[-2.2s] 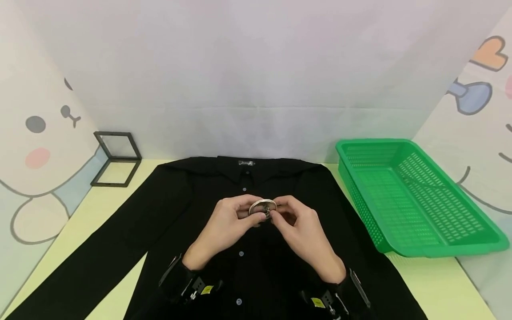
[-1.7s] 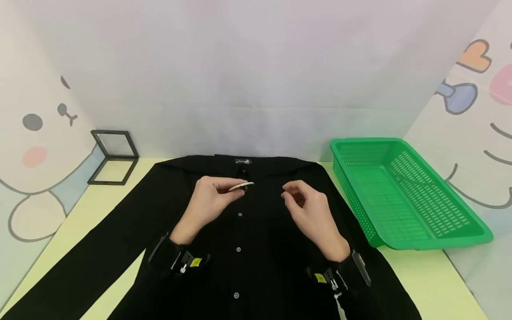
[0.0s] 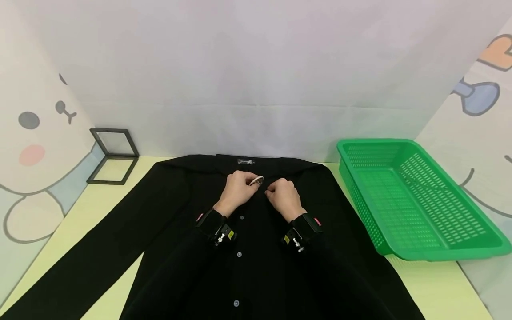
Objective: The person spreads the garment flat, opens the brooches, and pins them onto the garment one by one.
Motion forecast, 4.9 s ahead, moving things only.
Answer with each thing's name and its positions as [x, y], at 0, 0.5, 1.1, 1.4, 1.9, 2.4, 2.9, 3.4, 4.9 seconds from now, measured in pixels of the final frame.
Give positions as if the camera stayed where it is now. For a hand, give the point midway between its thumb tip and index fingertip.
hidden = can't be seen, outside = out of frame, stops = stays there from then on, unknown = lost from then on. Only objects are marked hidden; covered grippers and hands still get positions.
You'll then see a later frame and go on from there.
round cream brooch: [257, 181] [255, 181] [233, 172] [215, 171] [205, 179] [207, 181] [210, 185] stops
left hand: [264, 183] [261, 181] [241, 173] [222, 170] [213, 174] [216, 177] [219, 182] stops
right hand: [269, 191] [269, 192] [259, 184] [238, 185] [220, 192] stops

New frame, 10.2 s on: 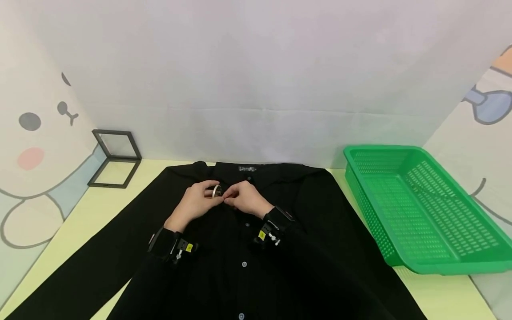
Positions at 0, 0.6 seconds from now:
left hand: [223, 189] [224, 203]
right hand: [227, 200] [264, 199]

